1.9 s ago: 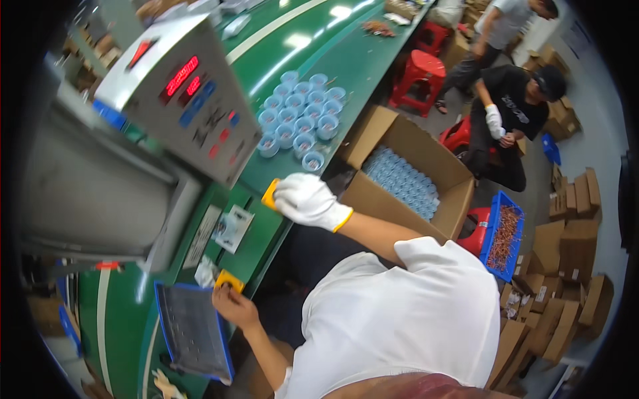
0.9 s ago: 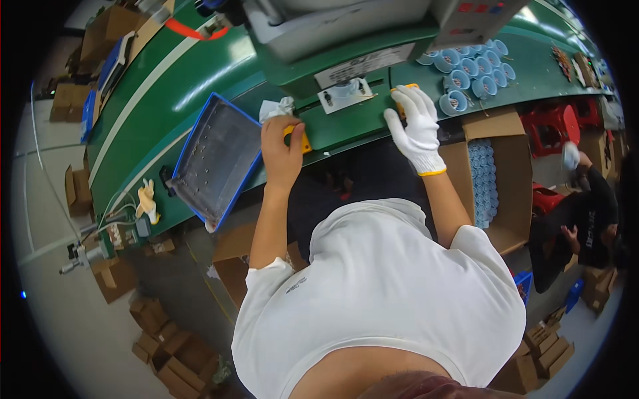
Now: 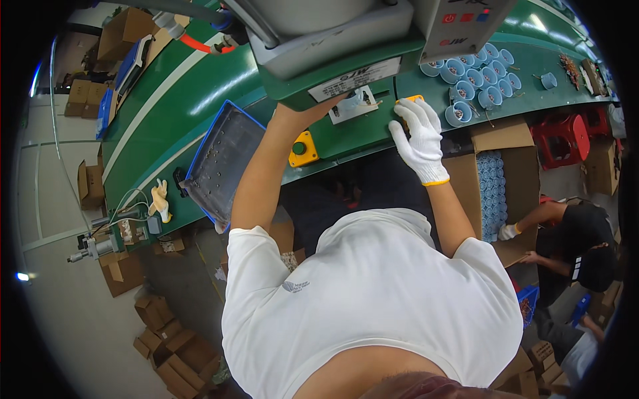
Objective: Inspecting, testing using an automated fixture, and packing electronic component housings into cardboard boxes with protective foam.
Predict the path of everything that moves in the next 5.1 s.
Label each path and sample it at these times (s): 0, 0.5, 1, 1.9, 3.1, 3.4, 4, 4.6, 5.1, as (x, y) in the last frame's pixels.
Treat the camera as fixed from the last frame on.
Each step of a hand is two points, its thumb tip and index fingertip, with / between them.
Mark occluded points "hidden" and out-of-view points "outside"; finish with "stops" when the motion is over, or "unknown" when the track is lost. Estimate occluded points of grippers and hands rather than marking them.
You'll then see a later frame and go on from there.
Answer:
light blue plastic housing with wires: (350, 102) (350, 102) (350, 102) (350, 102) (350, 102) (350, 102) (350, 102) (537, 104) (543, 81)
left hand: (345, 87)/(340, 71) (304, 153)/(299, 146) (299, 155)/(295, 153) (292, 156)/(290, 159) (253, 149)/(244, 140) (224, 161)/(210, 154) (215, 165)/(213, 162) (212, 166)/(210, 164) (201, 172)/(199, 167)
right hand: (397, 124)/(401, 110) (415, 119)/(418, 110) (434, 23)/(436, 18) (522, 34)/(533, 27) (395, 109)/(399, 88) (396, 107)/(398, 86) (354, 103)/(368, 71) (537, 102)/(553, 111) (552, 57)/(559, 58)

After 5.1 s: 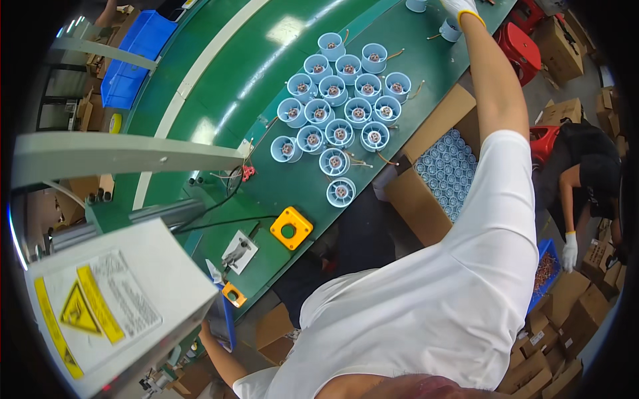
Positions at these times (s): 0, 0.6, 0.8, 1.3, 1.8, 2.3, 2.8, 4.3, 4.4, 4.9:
light blue plastic housing with wires: (441, 46) (439, 3) stops
light blue plastic housing with wires: (450, 30) (454, 47) (296, 213) (234, 259) hidden hidden hidden hidden hidden hidden
left hand: (195, 304)/(191, 301) (194, 295)/(193, 295) (202, 288)/(201, 284) (243, 289)/(239, 289) (246, 287)/(241, 288) unknown
right hand: outside (448, 56)/(465, 42) (296, 226)/(304, 176) (225, 273)/(219, 256) (224, 274)/(223, 253) (227, 274)/(221, 257) (231, 260)/(229, 240) (298, 214)/(288, 209) (298, 214)/(288, 209) (290, 222)/(280, 218)

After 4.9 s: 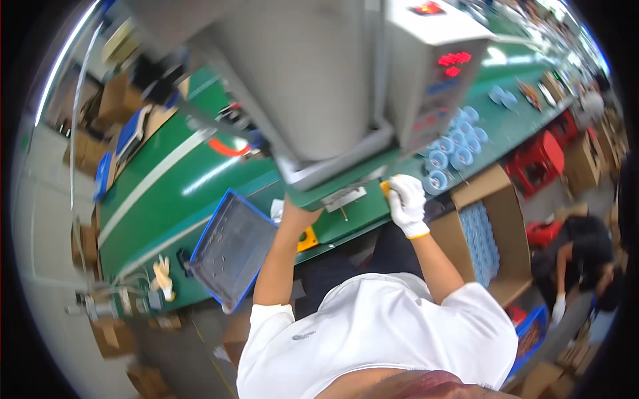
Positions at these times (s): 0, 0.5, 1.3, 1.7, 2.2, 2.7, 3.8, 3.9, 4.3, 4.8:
light blue plastic housing with wires: hidden (345, 185) (345, 185) (345, 185) (345, 185) (348, 187) (509, 114) stops
light blue plastic housing with wires: (479, 136) (479, 136) (479, 136) (479, 136) (479, 136) (479, 136) (479, 136) (479, 136) (422, 165) (358, 188)
left hand: (331, 189)/(328, 175) (335, 174)/(329, 155) (312, 231)/(306, 234) (238, 241)/(233, 238) (224, 260)/(223, 259) (297, 224)/(297, 221) (297, 220)/(296, 216) (295, 221)/(294, 217) (305, 213)/(303, 210) (310, 214)/(308, 210)
right hand: (395, 191)/(394, 182) (399, 194)/(398, 184) (398, 191)/(395, 182) (405, 194)/(410, 174) (400, 193)/(406, 176) (333, 194)/(345, 168) (495, 137)/(495, 130) (487, 148)/(485, 140) (430, 175)/(437, 156) (343, 194)/(352, 175)

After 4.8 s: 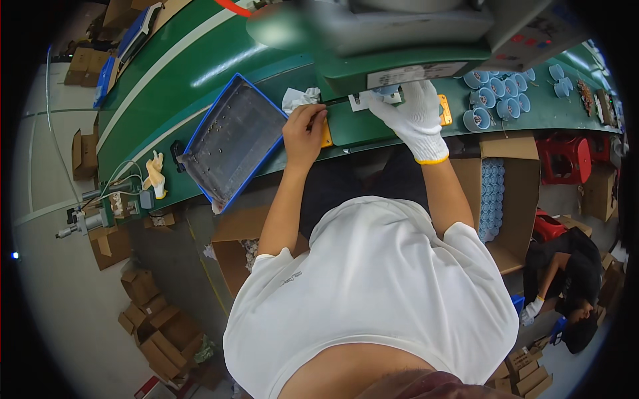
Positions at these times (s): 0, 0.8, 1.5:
left hand: (323, 112)/(321, 108) (318, 136)/(316, 132) (324, 108)/(319, 109)
right hand: (369, 94)/(383, 74) (434, 114)/(434, 101) (431, 104)/(428, 95)

